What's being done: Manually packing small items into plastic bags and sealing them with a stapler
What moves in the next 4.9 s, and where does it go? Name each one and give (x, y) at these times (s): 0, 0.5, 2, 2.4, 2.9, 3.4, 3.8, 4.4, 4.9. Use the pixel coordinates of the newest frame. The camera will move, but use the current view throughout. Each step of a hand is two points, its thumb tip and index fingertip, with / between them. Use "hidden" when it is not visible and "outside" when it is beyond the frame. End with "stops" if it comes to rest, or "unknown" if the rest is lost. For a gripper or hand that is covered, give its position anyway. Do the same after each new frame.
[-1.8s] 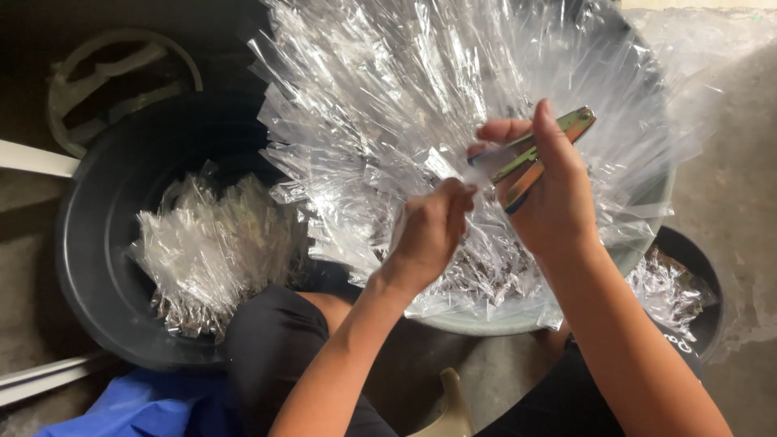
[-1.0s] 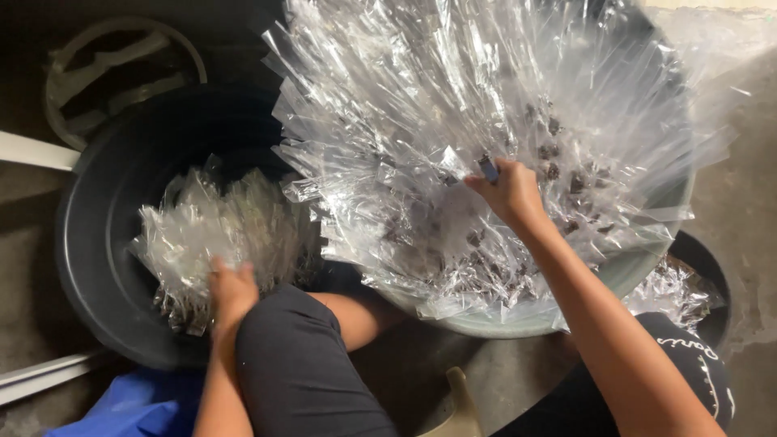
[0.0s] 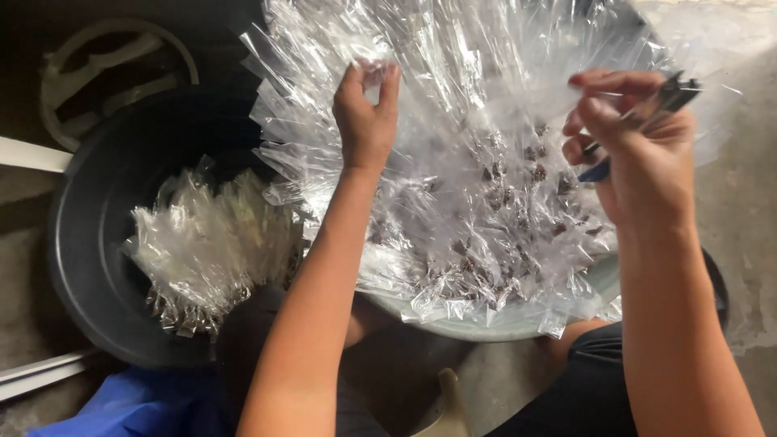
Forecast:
metal stapler with blue trim: (643, 119) (609, 153) (554, 172) (696, 150) (685, 142) (687, 140) (628, 150) (680, 142) (673, 151)
bunch of clear plastic bags: (559, 115) (496, 145) (492, 210) (545, 195) (556, 174) (554, 158) (523, 171) (548, 171) (540, 170)
left hand: (394, 66)/(389, 68) (470, 133)/(474, 130) (531, 242)/(501, 144) (430, 240)/(436, 228) (436, 150)/(410, 142) (423, 112)/(420, 116) (506, 160)/(499, 131) (495, 202)/(507, 178) (535, 213)/(505, 33)
right hand: (584, 106)/(592, 101) (530, 150)/(537, 139) (491, 198)/(489, 192) (605, 163)/(630, 152) (598, 145)/(626, 141) (602, 142)/(625, 138) (561, 154)/(555, 115) (602, 156)/(584, 109) (577, 178)/(591, 169)

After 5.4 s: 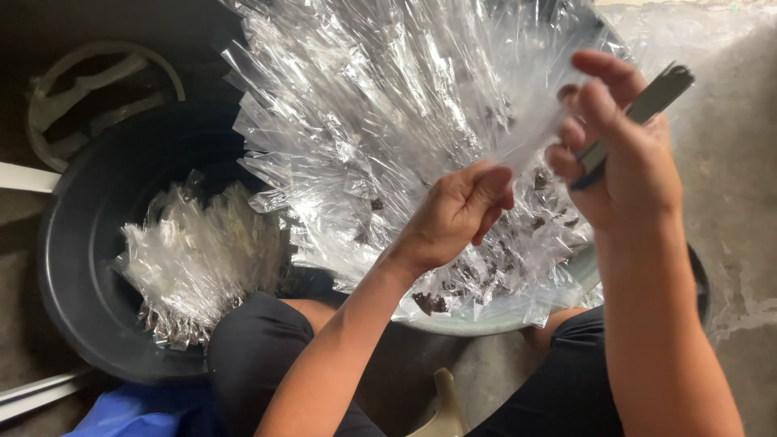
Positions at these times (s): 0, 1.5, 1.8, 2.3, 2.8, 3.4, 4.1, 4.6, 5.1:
metal stapler with blue trim: (637, 118) (386, 333) (374, 314) (566, 142) (614, 128) (554, 150) (690, 142) (637, 141) (601, 148)
bunch of clear plastic bags: (520, 146) (159, 197) (226, 264) hidden hidden hidden hidden hidden hidden
bunch of clear plastic bags: hidden hidden hidden (473, 163) (524, 155) (485, 144) (575, 146) (532, 173) (505, 186)
left hand: (502, 179)/(508, 212) (180, 243)/(170, 245) (267, 303)/(248, 281) (254, 178)/(242, 153) (381, 77)/(383, 77) (472, 174)/(458, 119) (431, 94)/(393, 87) (446, 72)/(446, 63) (470, 202)/(486, 183)
right hand: (592, 97)/(580, 65) (409, 331)/(372, 315) (383, 308)/(377, 310) (519, 134)/(519, 141) (551, 117)/(557, 111) (502, 150)/(490, 126) (613, 135)/(629, 126) (565, 142)/(575, 135) (541, 144)/(547, 139)

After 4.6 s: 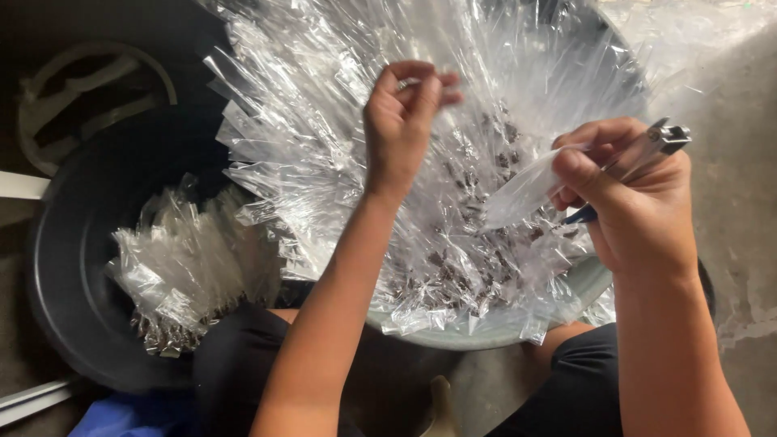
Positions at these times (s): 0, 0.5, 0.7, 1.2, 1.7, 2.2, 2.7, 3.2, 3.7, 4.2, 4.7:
metal stapler with blue trim: (635, 161) (597, 168) (567, 181) (572, 165) (503, 181) (558, 148) (461, 167) (565, 148) (566, 155) (662, 148) (642, 153)
bunch of clear plastic bags: (524, 192) (496, 205) (484, 209) (484, 192) (466, 217) (180, 164) (183, 251) hidden hidden hidden hidden
bunch of clear plastic bags: hidden hidden hidden hidden hidden hidden hidden (490, 165) (476, 158) (541, 159) (528, 192)
left hand: (436, 81)/(436, 72) (459, 220)/(476, 200) (458, 214)/(475, 197) (473, 219)/(487, 243) (481, 230)/(481, 255) (193, 242)/(209, 236) (219, 259)/(193, 243) (379, 95)/(378, 105) (464, 170)/(467, 174) (433, 108)/(391, 94) (437, 60)/(447, 50)
right hand: (559, 160)/(570, 152) (534, 162)/(540, 156) (507, 193)/(493, 170) (515, 158)/(509, 125) (493, 133)/(480, 179) (520, 127)/(527, 140) (442, 179)/(443, 181) (511, 140)/(515, 139) (496, 161)/(500, 111) (585, 143)/(600, 149) (560, 147)/(572, 147)

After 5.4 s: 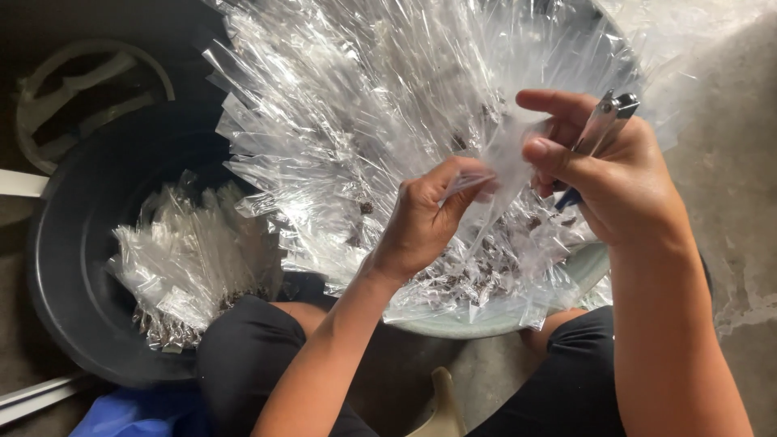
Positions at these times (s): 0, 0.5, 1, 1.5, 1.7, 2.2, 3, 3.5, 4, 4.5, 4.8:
metal stapler with blue trim: (597, 140) (562, 158) (563, 147) (501, 169) (502, 163) (601, 127) (445, 110) (553, 95) (570, 129) (573, 130) (551, 142)
bunch of clear plastic bags: (498, 176) (482, 187) (485, 196) (448, 167) (465, 193) (188, 176) hidden hidden hidden hidden hidden
bunch of clear plastic bags: hidden hidden hidden hidden hidden hidden hidden (494, 119) (472, 152) (461, 182) (463, 170)
left hand: (487, 191)/(498, 176) (464, 189)/(497, 214) (499, 211)/(512, 188) (450, 180)/(458, 221) (474, 210)/(474, 241) (202, 235)/(228, 244) (309, 186)/(304, 163) (390, 104)/(390, 101) (445, 124)/(419, 98) (414, 145)/(423, 140) (445, 173)/(453, 166)
right hand: (529, 149)/(521, 102) (498, 184)/(482, 146) (495, 164)/(509, 162) (476, 142)/(461, 129) (505, 112)/(479, 157) (577, 87)/(576, 114) (431, 130)/(436, 127) (503, 97)/(507, 84) (485, 136)/(496, 89) (505, 126)/(522, 133) (481, 153)/(474, 141)

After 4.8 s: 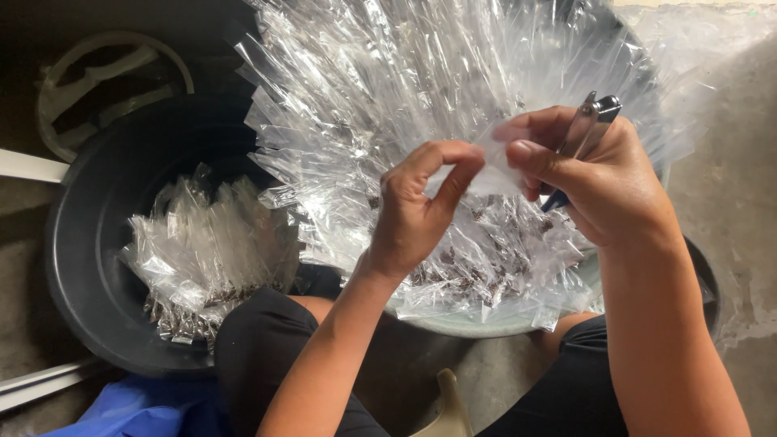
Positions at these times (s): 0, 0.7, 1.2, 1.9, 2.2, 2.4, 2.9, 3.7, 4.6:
metal stapler with blue trim: (582, 142) (647, 147) (593, 153) (517, 172) (519, 158) (586, 131) (484, 141) (604, 134) (581, 146)
bunch of clear plastic bags: (493, 168) (530, 140) (499, 180) (466, 169) (490, 211) (460, 216) (208, 244) hidden hidden
bunch of clear plastic bags: hidden hidden hidden hidden hidden hidden hidden (523, 147) (499, 165)
left hand: (476, 169)/(483, 163) (401, 134)/(377, 120) (497, 163)/(496, 160) (463, 184)/(471, 215) (495, 233)/(495, 257) (410, 274)/(410, 283) (240, 277)/(205, 269) (413, 79)/(412, 60) (479, 147)/(491, 135)
right hand: (511, 151)/(503, 140) (564, 140)/(581, 161) (523, 166)/(520, 126) (492, 143)/(472, 133) (505, 109)/(501, 161) (587, 79)/(565, 135) (460, 151)/(470, 144) (542, 128)/(544, 131) (524, 137)/(521, 134)

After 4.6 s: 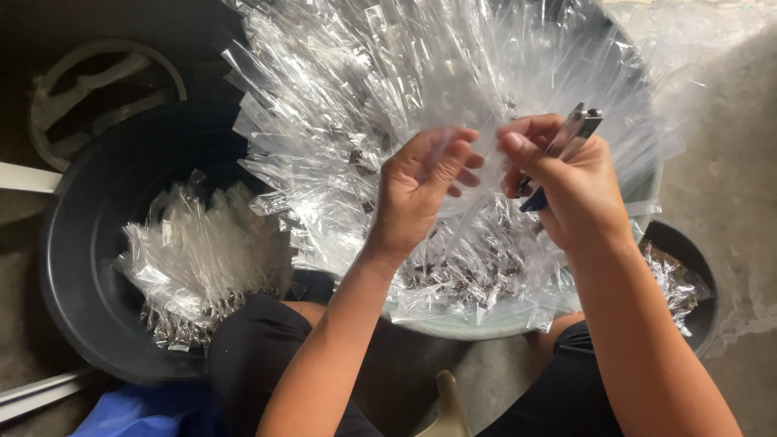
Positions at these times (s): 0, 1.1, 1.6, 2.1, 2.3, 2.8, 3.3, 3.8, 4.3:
metal stapler with blue trim: (565, 149) (570, 153) (566, 148) (589, 141) (555, 155) (542, 170) (541, 153) (511, 167) (555, 132)
bunch of clear plastic bags: (483, 170) (482, 181) (479, 178) (489, 167) (476, 177) (468, 181) (470, 192) (463, 198) (408, 221)
left hand: (462, 153)/(474, 140) (466, 189)/(479, 171) (462, 186)/(469, 176) (423, 159)/(426, 153) (456, 178)/(459, 170) (461, 189)/(469, 179) (469, 205)/(485, 231) (476, 212)/(477, 241) (371, 290)/(380, 292)
right hand: (508, 142)/(505, 138) (507, 168)/(496, 139) (503, 155)/(504, 148) (523, 151)/(533, 142) (491, 171)/(483, 140) (480, 189)/(467, 158) (481, 166)/(494, 166) (505, 126)/(472, 165) (542, 89)/(531, 120)

